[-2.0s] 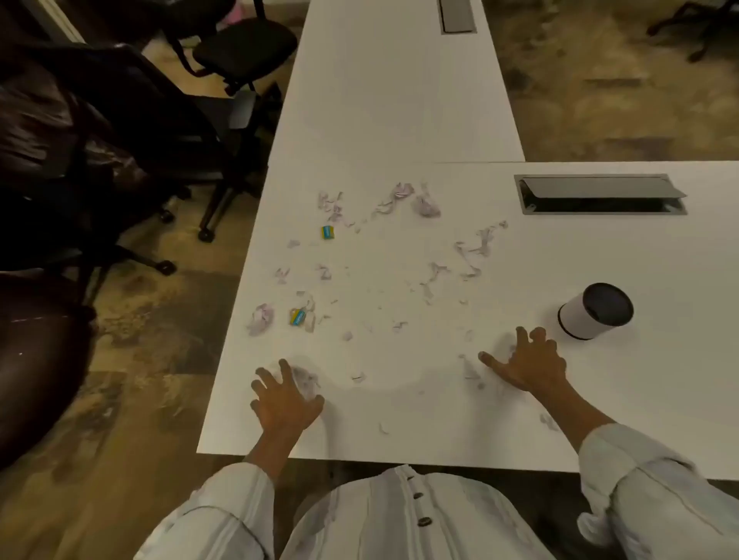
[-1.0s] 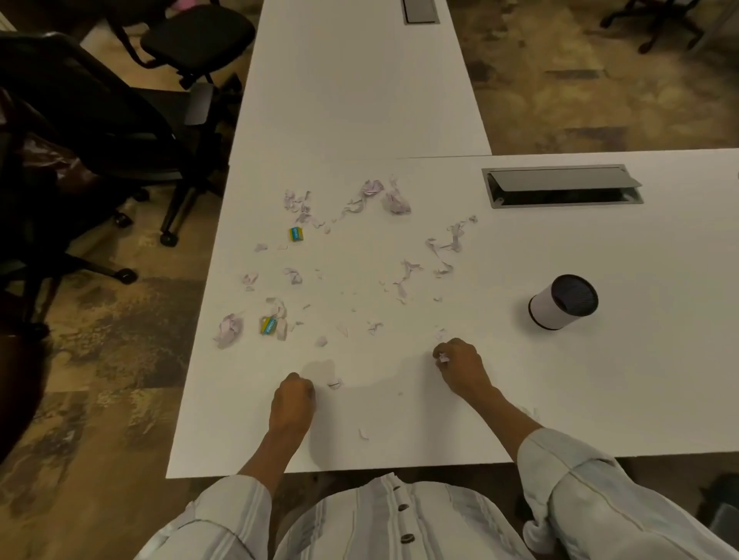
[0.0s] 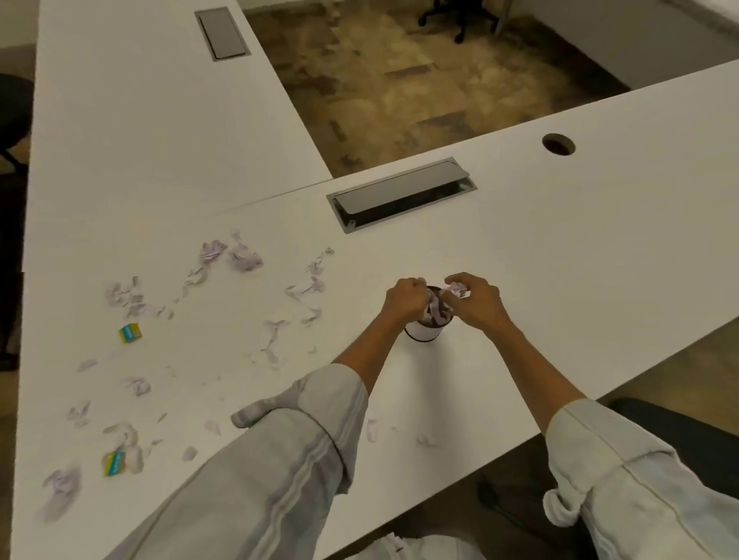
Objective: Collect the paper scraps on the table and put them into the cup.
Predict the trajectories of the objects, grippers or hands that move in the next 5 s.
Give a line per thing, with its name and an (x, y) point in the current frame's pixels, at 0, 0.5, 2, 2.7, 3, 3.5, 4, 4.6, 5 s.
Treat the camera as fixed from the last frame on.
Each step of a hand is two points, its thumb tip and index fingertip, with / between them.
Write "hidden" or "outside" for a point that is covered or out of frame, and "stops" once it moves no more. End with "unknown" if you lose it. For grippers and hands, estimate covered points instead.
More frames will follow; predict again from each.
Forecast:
small handful of paper scraps: (458, 290) (428, 311) (428, 311) (428, 311) (428, 311) (428, 311) hidden hidden hidden
small handful of paper scraps: hidden hidden (316, 403) (283, 385) (301, 415) (342, 399) (436, 296) (427, 313) hidden
left hand: (424, 297)/(419, 295) (371, 329)/(366, 334) (264, 491)/(230, 466) (240, 479)/(240, 413) (242, 481)/(243, 433) (233, 458)/(244, 455) (405, 308)/(409, 306) (377, 304)/(376, 286) (279, 383)/(233, 321)
right hand: (443, 293)/(446, 283) (455, 275)/(456, 292) (315, 437)/(333, 389) (297, 428)/(275, 402) (317, 454)/(301, 439) (325, 401)/(318, 397) (431, 294)/(431, 287) (417, 284)/(417, 269) (322, 282)/(336, 256)

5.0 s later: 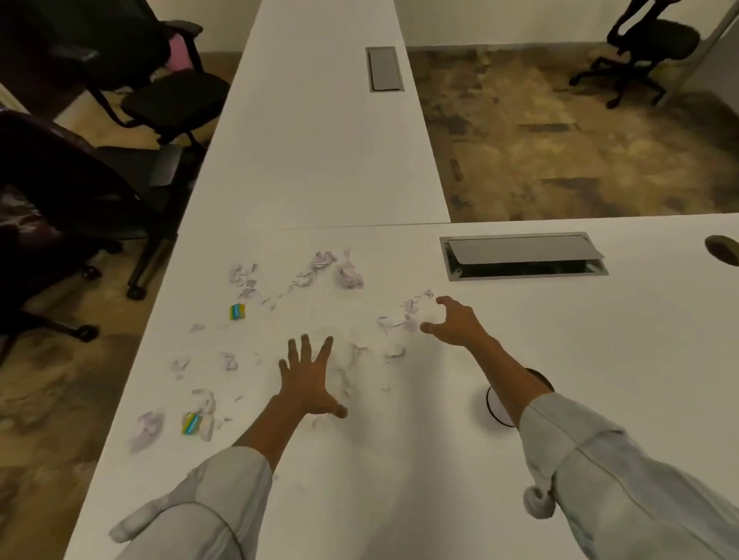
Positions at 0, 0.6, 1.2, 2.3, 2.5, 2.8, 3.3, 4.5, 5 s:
crumpled paper ball: (148, 428) (148, 428) (148, 428) (148, 428) (148, 428) (148, 428) (148, 428) (208, 398) (229, 429)
bunch of torn paper strips: (403, 316) (361, 351) hidden (535, 374) (540, 373) (522, 393) stops
left hand: (349, 412)/(326, 335) (324, 443)/(304, 383) (276, 515)/(300, 456) (501, 394)/(511, 394) (518, 389)/(525, 377) (505, 392)/(505, 363) (423, 410)/(421, 390) (232, 430)/(209, 384) (189, 500)/(215, 462)
right hand: (419, 326)/(437, 304) (355, 339)/(372, 315) (363, 418)/(350, 407) (538, 352)/(539, 345) (548, 348)/(549, 346) (552, 367)/(548, 367) (546, 364)/(539, 361) (241, 479)/(277, 416) (318, 527)/(289, 499)

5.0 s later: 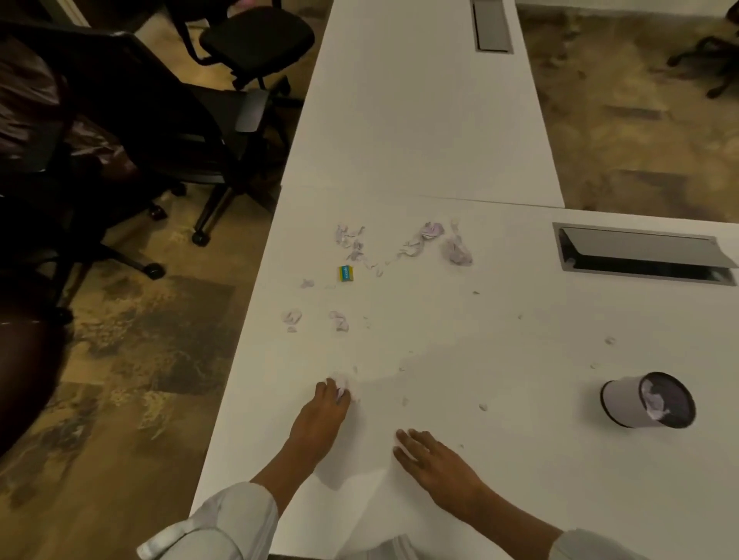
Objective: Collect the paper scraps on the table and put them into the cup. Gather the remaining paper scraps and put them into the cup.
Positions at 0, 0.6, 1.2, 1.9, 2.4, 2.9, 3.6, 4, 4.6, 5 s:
yellow and blue striped wrapper: hidden hidden (672, 406) (649, 408) (649, 408) (649, 408) (649, 408) (649, 408) (649, 408) hidden
crumpled paper ball: (457, 251) (457, 251) (457, 251) (457, 251) (457, 251) (457, 251) (408, 257) (455, 292) (556, 367) (675, 376)
bunch of crumpled paper scraps: (424, 237) (424, 237) (424, 237) (424, 237) (424, 237) (424, 237) hidden hidden (559, 332) (676, 368)
bunch of crumpled paper scraps: (350, 240) (350, 240) (350, 240) (350, 240) (350, 240) (350, 240) (357, 254) (403, 281) (492, 333) (636, 366)
left hand: (313, 447)/(334, 416) (423, 386)/(432, 378) (695, 391)/(699, 381) (613, 384)/(611, 348) (410, 361)/(378, 304) (352, 308)/(319, 251) (349, 295)/(366, 251) (353, 311)/(355, 311) (505, 334)/(504, 332) (673, 376)/(669, 369)
right hand: (431, 491)/(402, 461) (494, 423)/(490, 417) (725, 396)/(704, 386) (706, 398)/(697, 380) (525, 336)/(537, 314) (443, 260)/(478, 234) (393, 268)/(399, 249) (440, 318)/(431, 300) (568, 342)/(572, 349) (681, 367)/(684, 357)

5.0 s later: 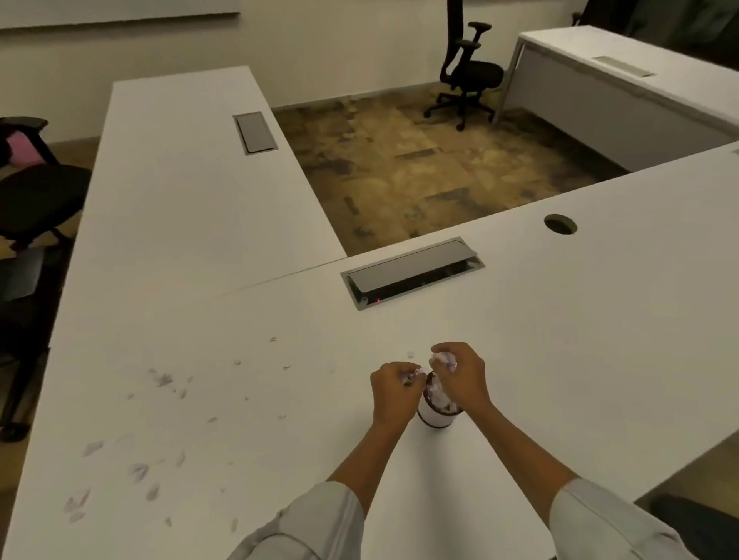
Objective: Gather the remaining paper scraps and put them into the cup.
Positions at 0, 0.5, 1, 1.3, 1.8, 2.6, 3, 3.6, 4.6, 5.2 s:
crumpled paper ball: (445, 367) (453, 392) (457, 414) (485, 463) (485, 463) (446, 388) (456, 391) stops
bunch of crumpled paper scraps: (442, 360) (448, 372) (452, 381) (454, 386) (459, 395) hidden hidden hidden hidden hidden
bunch of crumpled paper scraps: (411, 375) (427, 375) (428, 380) (428, 383) stops
left hand: (423, 375)/(421, 370) (444, 370)/(448, 362) (436, 362)/(454, 365) (423, 371)/(421, 352) (377, 395)/(377, 387) (297, 445)/(289, 432) (264, 450)/(256, 434) (140, 520)/(61, 512) (198, 442)/(143, 441) (140, 437)/(79, 445)
right hand: (435, 361)/(433, 352) (454, 365)/(450, 353) (456, 379)/(449, 377) (458, 377)/(451, 368) (488, 441)/(505, 425) (442, 391)/(444, 383) (449, 365)/(446, 354) (318, 423)/(349, 393) (311, 395)/(347, 373) (364, 353)/(404, 367)

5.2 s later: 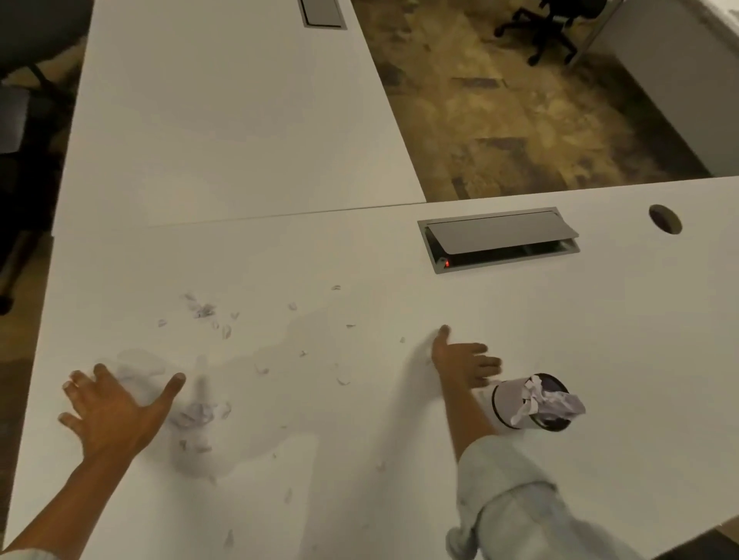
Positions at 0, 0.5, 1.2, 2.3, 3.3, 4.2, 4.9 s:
left hand: (182, 383)/(102, 375) (198, 378)/(121, 360) (188, 368)/(112, 350) (243, 360)/(220, 319) (271, 458)/(239, 402) (296, 499)/(262, 420) (249, 541)/(218, 463)
right hand: (445, 330)/(484, 354) (409, 371)/(458, 370) (357, 333)/(396, 310) (269, 384)/(281, 336) (263, 467)/(249, 420) (278, 470)/(275, 423) (341, 393)/(328, 372)

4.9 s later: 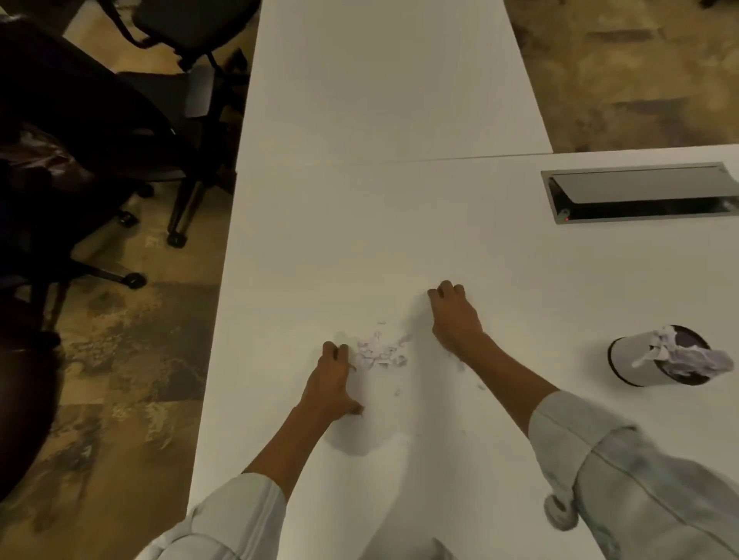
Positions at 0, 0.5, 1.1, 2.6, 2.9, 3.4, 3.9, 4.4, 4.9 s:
pile of tiny paper bits: (381, 352) (381, 352) (381, 352) (381, 352) (381, 352) (381, 352) (389, 346) (384, 364) (397, 374)
left hand: (367, 414)/(345, 353) (383, 422)/(351, 348) (414, 475)/(353, 389) (397, 440)/(347, 340) (398, 436)/(352, 337) (382, 423)/(342, 324) (397, 403)/(362, 312) (392, 390)/(378, 326) (395, 371)/(394, 376)
right hand: (450, 317)/(439, 299) (500, 365)/(497, 331) (501, 436)/(510, 400) (413, 410)/(446, 375) (401, 469)/(432, 432) (406, 386)/(435, 348) (418, 358)/(415, 300) (391, 381)/(387, 321) (406, 375)/(399, 362)

